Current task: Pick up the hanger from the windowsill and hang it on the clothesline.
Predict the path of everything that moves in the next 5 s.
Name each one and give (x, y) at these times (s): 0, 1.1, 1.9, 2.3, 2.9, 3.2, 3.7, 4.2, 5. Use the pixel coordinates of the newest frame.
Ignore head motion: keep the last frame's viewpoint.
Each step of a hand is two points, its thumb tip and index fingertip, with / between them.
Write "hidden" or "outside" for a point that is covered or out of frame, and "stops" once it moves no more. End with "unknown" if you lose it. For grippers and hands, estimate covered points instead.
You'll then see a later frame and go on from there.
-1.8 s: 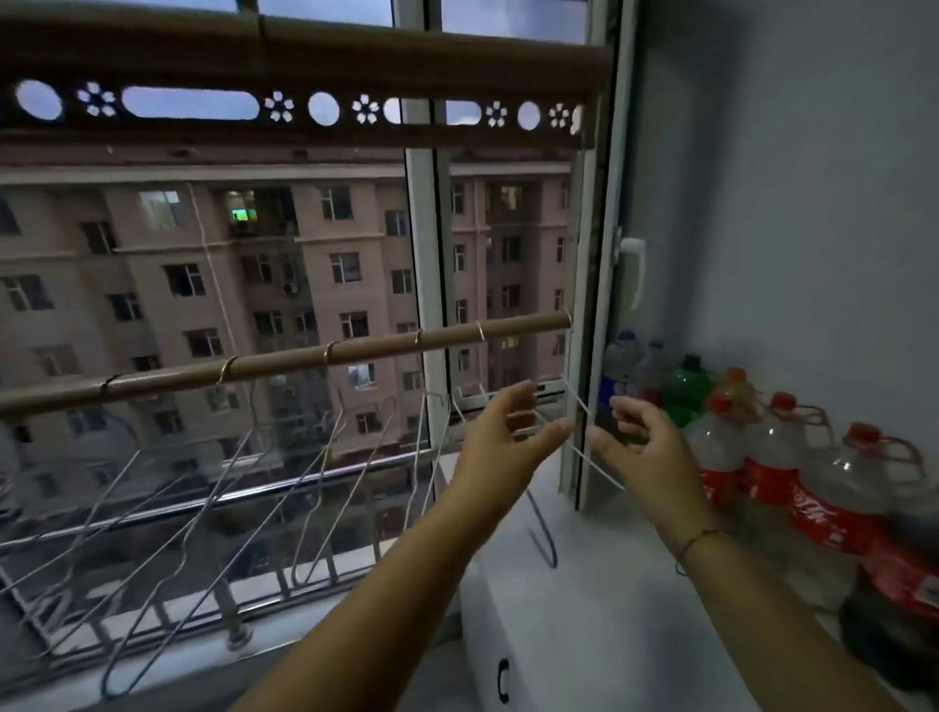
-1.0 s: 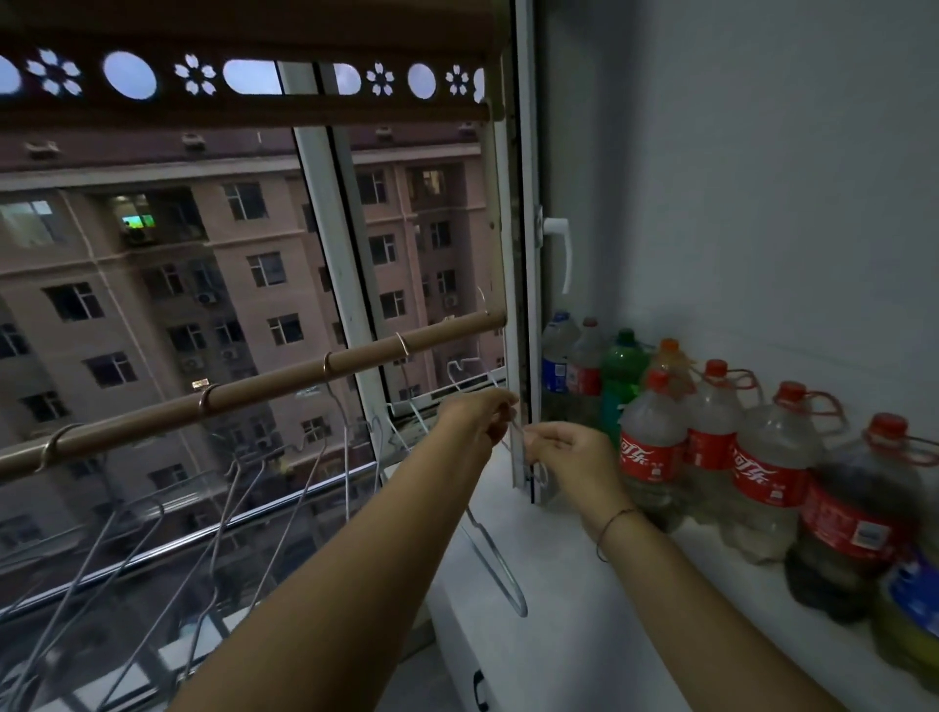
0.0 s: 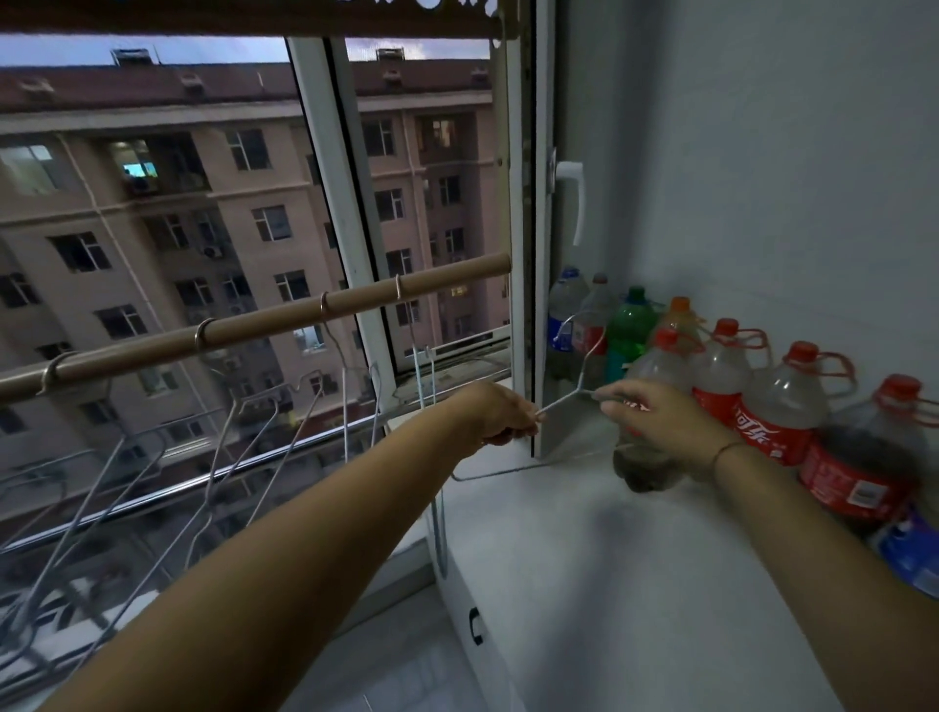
white wire hanger: (569, 423) (532, 364) (504, 377) stops
white wire hanger: (431, 448) (431, 448) (431, 448) (425, 438) (436, 464) (476, 500) (506, 560) (517, 516) (482, 428)
left hand: (531, 414)/(534, 426) (536, 328)/(535, 334) (421, 341)/(408, 311) (425, 384)/(418, 374) (438, 433)/(441, 425) (435, 507)/(453, 503) (433, 521)/(457, 526) (506, 472)/(521, 494) (448, 357)/(465, 365)
right hand: (603, 402)/(588, 397) (562, 358)/(537, 352) (437, 444)/(441, 419) (430, 462)/(424, 433) (457, 462)/(455, 437) (488, 504)/(487, 478) (542, 548)/(537, 556) (538, 512)/(523, 514) (465, 388)/(445, 383)

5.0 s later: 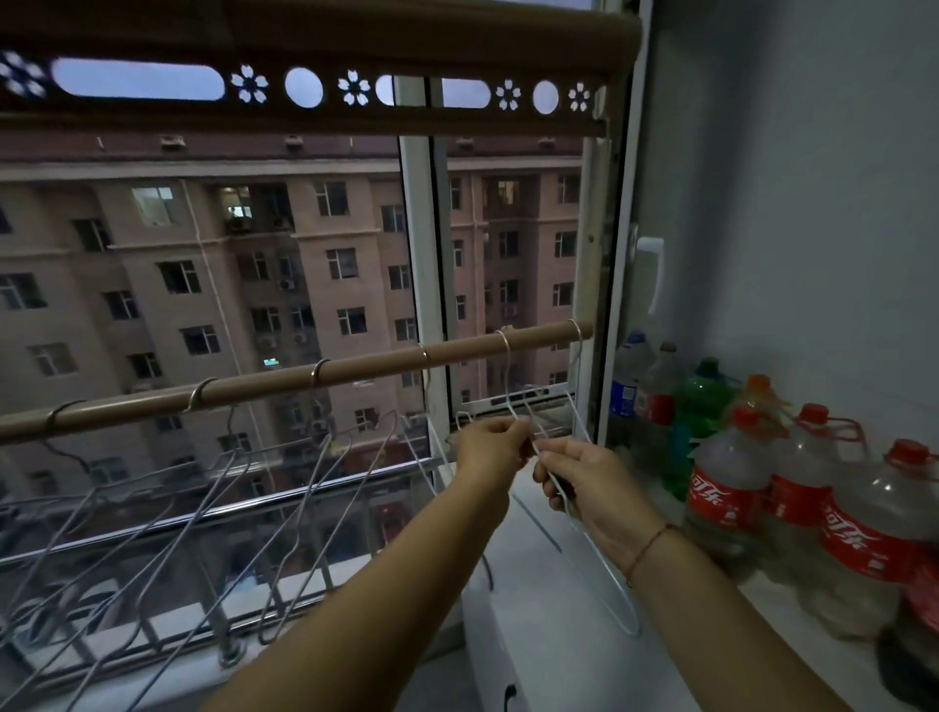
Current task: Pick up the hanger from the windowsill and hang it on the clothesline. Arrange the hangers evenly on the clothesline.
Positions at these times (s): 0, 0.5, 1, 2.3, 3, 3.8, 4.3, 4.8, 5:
white wire hanger: (550, 492) (522, 472) (522, 472) (522, 472) (522, 472) (522, 472) (522, 472) (522, 472) hidden
white wire hanger: (205, 536) (205, 536) (205, 536) (159, 700) outside (234, 601) (243, 574) (211, 573) (211, 573)
left hand: (527, 417)/(543, 428) (469, 451)/(462, 430) (139, 489)/(159, 454) (207, 627)/(227, 626) (190, 662)/(174, 666) (228, 477)/(250, 478) (230, 478)/(247, 489) outside outside
right hand: (542, 451)/(522, 443) (510, 433)/(512, 393) (184, 537)/(180, 489) (207, 638)/(221, 602) outside (210, 529)/(185, 543) (242, 505)/(231, 506) (18, 555)/(23, 515) outside

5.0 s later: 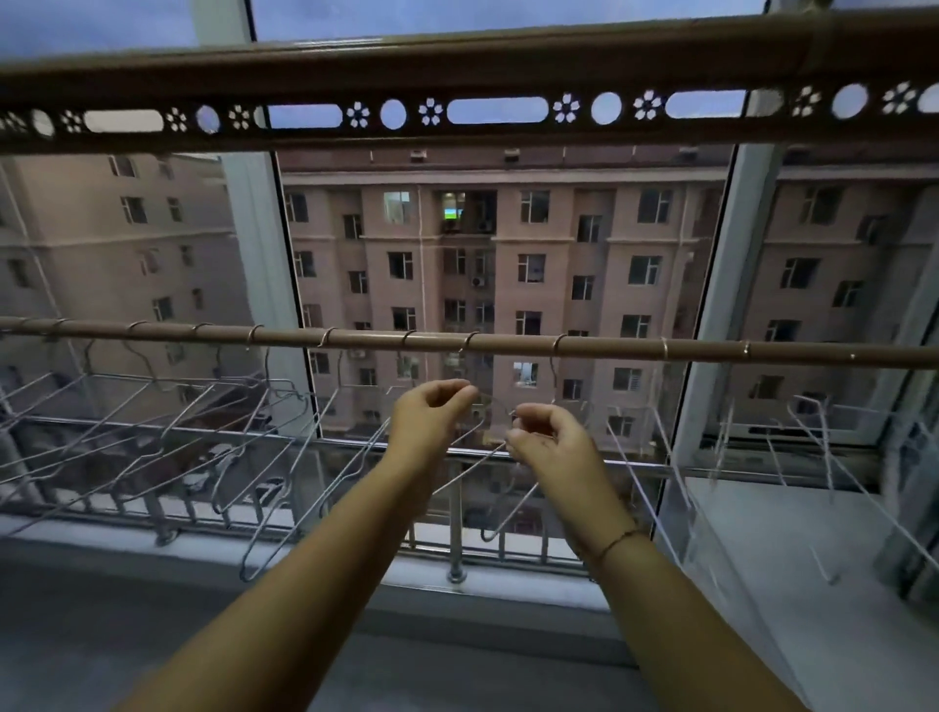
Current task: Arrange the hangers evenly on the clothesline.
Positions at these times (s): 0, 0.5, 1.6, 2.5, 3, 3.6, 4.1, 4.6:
white wire hanger: (462, 448) (432, 464) (478, 465) (472, 532) (519, 552) (515, 464) (491, 454) (491, 454)
left hand: (471, 390)/(472, 380) (440, 417)/(452, 417) (494, 412)/(494, 422) (440, 522)/(448, 529) (497, 490)/(504, 507) (509, 414)/(523, 417) (439, 441)/(451, 433) (306, 401)/(313, 390)
right hand: (509, 424)/(512, 403) (415, 454)/(429, 436) (474, 438)/(457, 447) (524, 540)/(520, 535) (527, 544)/(506, 546) (515, 438)/(496, 455) (519, 459)/(527, 438) (300, 456)/(326, 437)

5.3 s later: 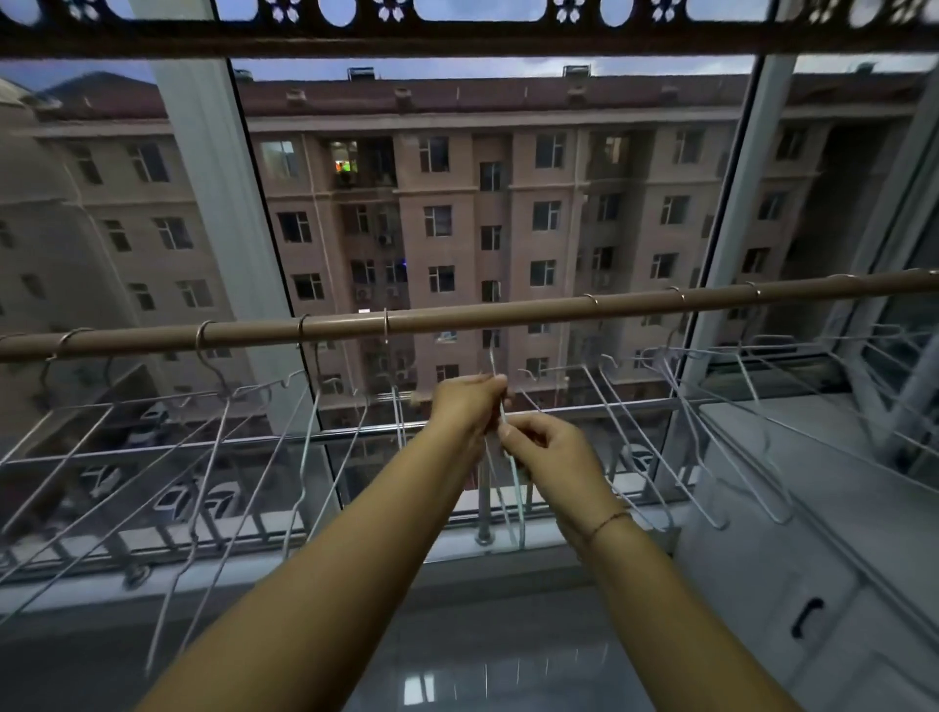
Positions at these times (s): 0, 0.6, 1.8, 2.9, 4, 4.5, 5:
pale green wire hanger: (508, 455) (515, 533) (552, 479) (531, 451) stops
white wire hanger: (398, 426) (398, 426) (398, 426) (398, 426) (405, 444) (399, 482) (419, 536)
left hand: (504, 378)/(514, 386) (479, 544)/(504, 546) (533, 391)/(552, 394) (380, 403)/(381, 396) (396, 387)/(405, 394) (394, 429)/(404, 432) (371, 525)/(388, 528)
right hand: (503, 421)/(487, 423) (535, 506)/(534, 474) (550, 439)/(530, 412) (411, 465)/(411, 443) (395, 428)/(378, 440) (418, 438)/(410, 435) (436, 521)/(434, 494)

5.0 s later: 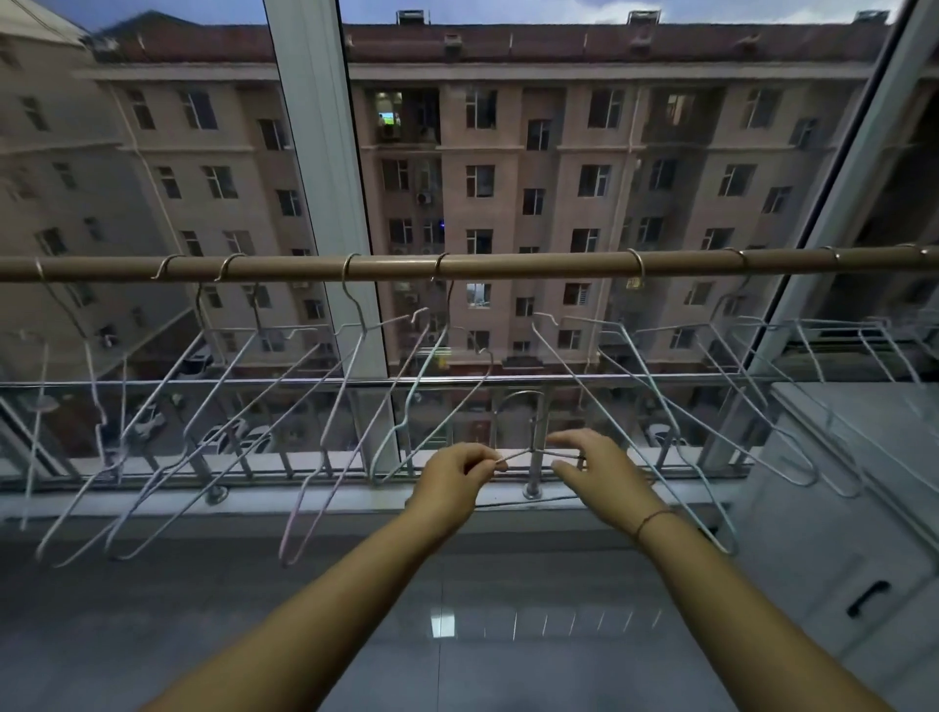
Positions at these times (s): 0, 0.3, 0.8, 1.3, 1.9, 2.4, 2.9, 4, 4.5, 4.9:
white wire hanger: (528, 473) (544, 508) (594, 441) (575, 387) (548, 387) stops
white wire hanger: (433, 389) (433, 389) (433, 389) (433, 389) (433, 389) (433, 389) (429, 387) (441, 490) (495, 471) (476, 416)
left hand: (491, 457)/(505, 461) (494, 447)/(507, 450) (583, 384)/(591, 394) (563, 327)/(567, 326) (533, 351)/(535, 341) (411, 345)/(423, 342) (445, 324)/(448, 326) (403, 458)/(417, 459) (484, 425)/(496, 433) (469, 338)/(479, 343)
right hand: (552, 459)/(546, 435) (572, 488)/(554, 485) (595, 425)/(566, 421) (568, 351)/(541, 354) (561, 379)/(550, 365) (434, 402)/(446, 378) (417, 388)/(406, 394) (474, 471)/(471, 486) (482, 450)/(457, 466) (469, 354)/(444, 374)

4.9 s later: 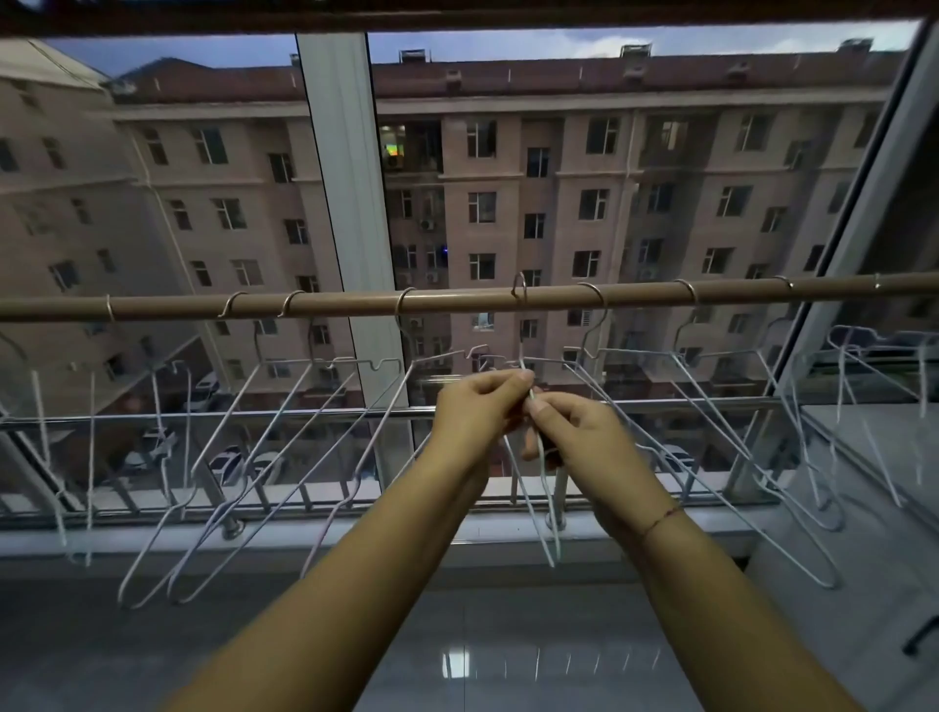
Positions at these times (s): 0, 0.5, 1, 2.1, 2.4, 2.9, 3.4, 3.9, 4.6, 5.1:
white wire hanger: (534, 455) (520, 440) (517, 427) stops
pale lilac wire hanger: (286, 448) (286, 448) (286, 448) (305, 457) (314, 499) (337, 530) (370, 558) (355, 553) (350, 476) (298, 454)
left hand: (529, 376)/(536, 380) (511, 372)/(518, 375) (340, 360)/(343, 342) (337, 377)/(337, 379) (334, 454)/(351, 443) (303, 507)/(312, 519) (339, 506)/(338, 518) (363, 480)/(378, 476) (362, 389)/(374, 389) (210, 359)/(223, 343)
right hand: (533, 393)/(507, 414) (513, 386)/(496, 412) (433, 393)/(428, 363) (297, 418)/(284, 425) (350, 454)/(350, 454) (381, 504)/(382, 494) (389, 551)/(376, 565) (359, 522)/(336, 508) (350, 408)/(336, 408) (307, 408)/(309, 380)

